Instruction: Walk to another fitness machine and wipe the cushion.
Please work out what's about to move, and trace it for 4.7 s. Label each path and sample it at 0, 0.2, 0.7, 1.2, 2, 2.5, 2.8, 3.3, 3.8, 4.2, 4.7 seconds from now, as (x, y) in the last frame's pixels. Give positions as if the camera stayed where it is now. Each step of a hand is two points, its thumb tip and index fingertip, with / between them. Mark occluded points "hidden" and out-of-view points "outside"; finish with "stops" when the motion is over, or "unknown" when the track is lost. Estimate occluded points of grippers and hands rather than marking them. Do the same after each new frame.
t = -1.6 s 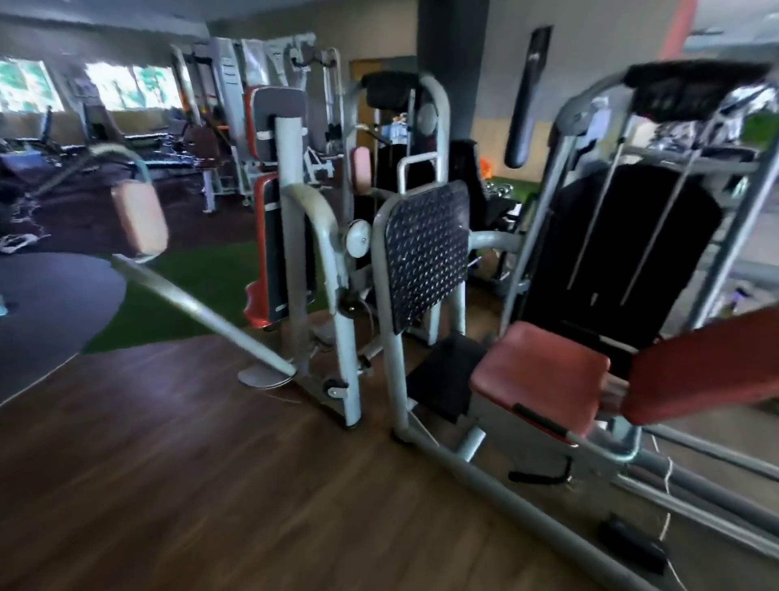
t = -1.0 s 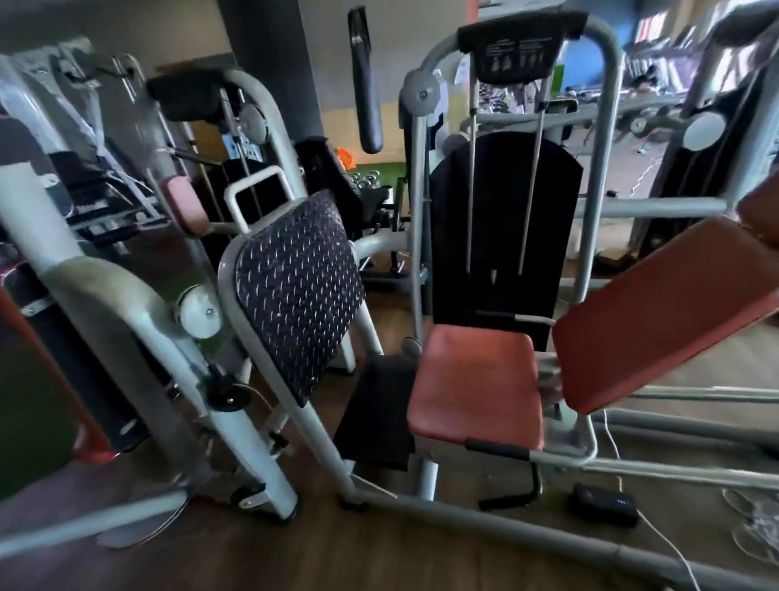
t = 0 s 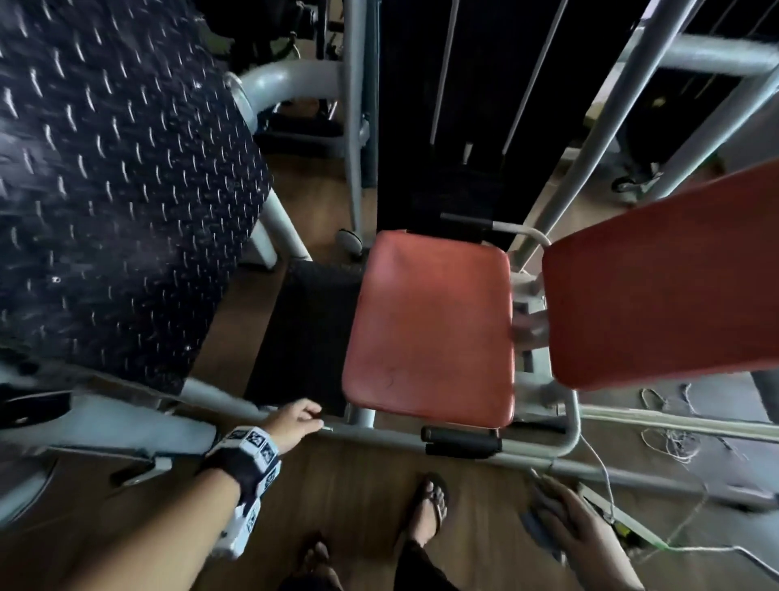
gray rag: hidden hidden (443, 355) (442, 339) (434, 323) (412, 310) (484, 300) (469, 355) (465, 340) (471, 335) (494, 294)

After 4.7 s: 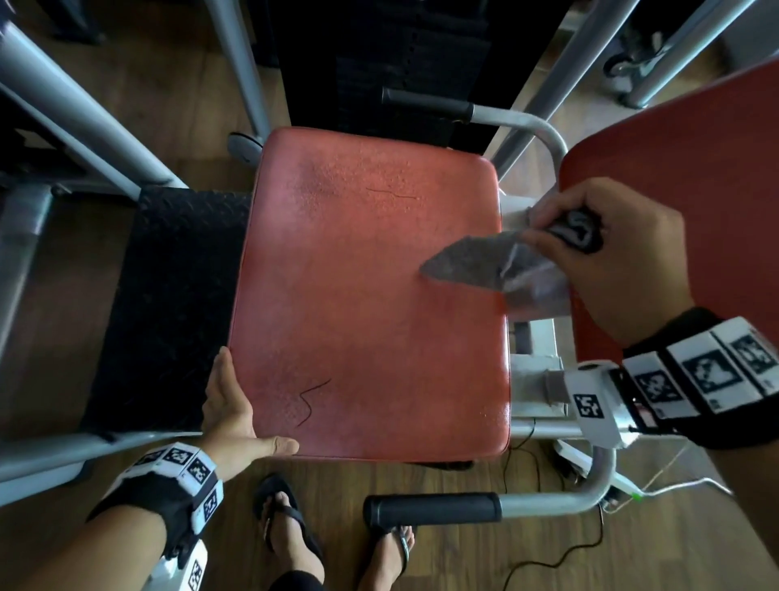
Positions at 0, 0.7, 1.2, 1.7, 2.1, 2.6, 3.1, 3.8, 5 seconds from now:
gray rag: (505, 262) (413, 362) (399, 328) (360, 289) (291, 284) (459, 258) (473, 390) (385, 392) (364, 396)
left hand: (296, 450)/(221, 347) (297, 448)/(218, 346) (301, 446)/(215, 349) (301, 442)/(208, 350) (301, 441)/(205, 351) (298, 445)/(208, 348) (300, 448)/(219, 345) (302, 449)/(219, 351) (283, 462)/(215, 359)
right hand: (526, 239)/(541, 222) (420, 329)/(406, 285) (356, 340)/(337, 287) (319, 297)/(323, 239) (274, 317)/(253, 276) (440, 275)/(450, 241) (457, 453)/(461, 393) (346, 435)/(322, 376) (381, 426)/(307, 415)

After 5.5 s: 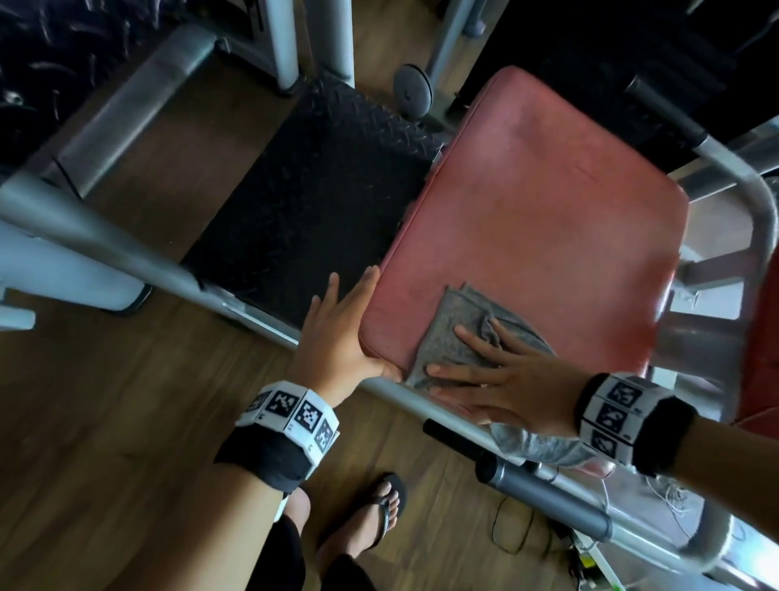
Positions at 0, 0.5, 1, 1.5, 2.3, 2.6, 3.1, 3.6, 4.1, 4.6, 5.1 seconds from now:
gray rag: (487, 359) (478, 226) (475, 253) (621, 349) (553, 345) (601, 413) (596, 420) (603, 408) (618, 334) (618, 332) (632, 287)
left hand: (403, 377)/(373, 265) (405, 378)/(372, 267) (403, 374)/(371, 265) (413, 377)/(383, 269) (458, 364)/(399, 249) (481, 323)/(394, 235) (468, 346)/(400, 234) (469, 346)/(401, 230) stops
right hand: (474, 415)/(435, 379) (434, 217)/(426, 181) (451, 272)/(420, 229) (599, 335)/(611, 298) (518, 347)/(533, 300) (605, 391)/(649, 353) (617, 403)/(625, 394) (617, 394)/(640, 370) (622, 318)/(669, 303) (618, 314)/(663, 304) (633, 267)/(678, 258)

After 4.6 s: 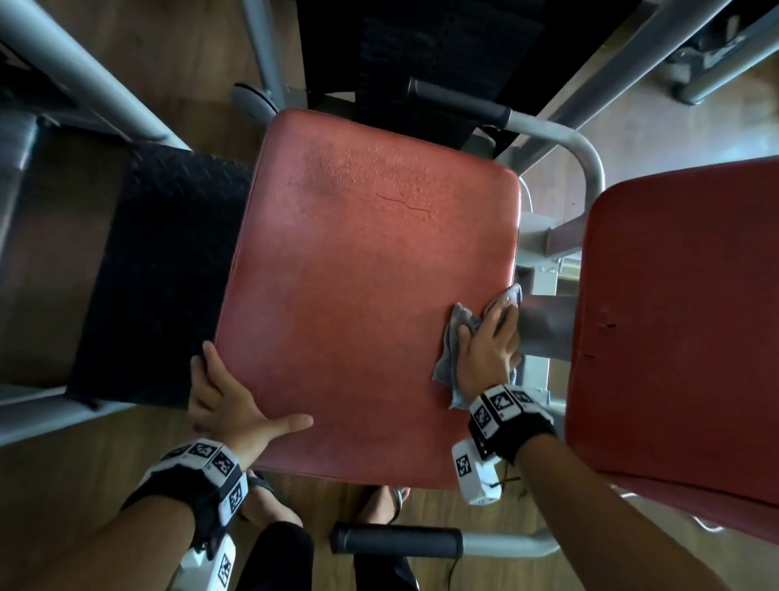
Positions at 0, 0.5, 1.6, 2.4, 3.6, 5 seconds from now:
gray rag: (469, 344) (478, 290) (479, 211) (464, 190) (311, 159) (378, 252)
left hand: (315, 422)/(205, 340) (314, 421)/(206, 341) (318, 421)/(201, 339) (315, 414)/(190, 341) (307, 405)/(178, 351) (315, 415)/(194, 342)
right hand: (464, 327)/(505, 303) (473, 272)/(514, 249) (477, 179)/(504, 156) (447, 166)/(445, 141) (276, 129)/(271, 109) (363, 230)/(386, 188)

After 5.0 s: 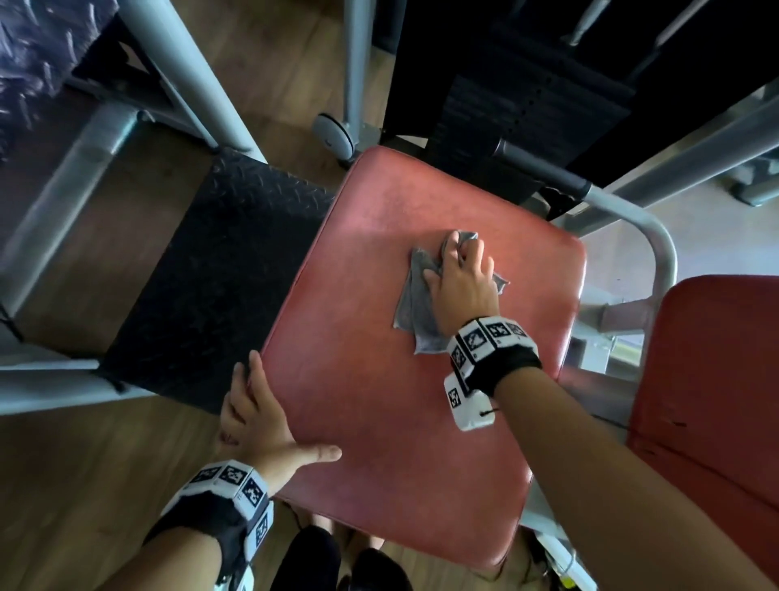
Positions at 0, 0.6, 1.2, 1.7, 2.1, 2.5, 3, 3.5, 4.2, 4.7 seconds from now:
gray rag: (436, 295) (453, 310) (419, 378) (533, 295) (387, 316) (534, 341) (403, 266) (361, 304) (365, 290) (326, 178)
left hand: (347, 451)/(246, 350) (349, 449)/(243, 351) (350, 455)/(246, 349) (348, 452)/(247, 349) (347, 451)/(247, 351) (346, 452)/(248, 351) (345, 452)/(245, 356) (339, 441)/(246, 356) (389, 318)/(399, 262) (322, 139)/(323, 124)
right hand: (428, 272)/(458, 236) (438, 301)/(443, 263) (400, 430)/(376, 385) (530, 274)/(560, 247) (351, 371)/(346, 315) (509, 334)/(534, 297) (331, 284)/(350, 239) (479, 324)/(546, 343) (469, 314)/(546, 335) (472, 312)/(550, 329)

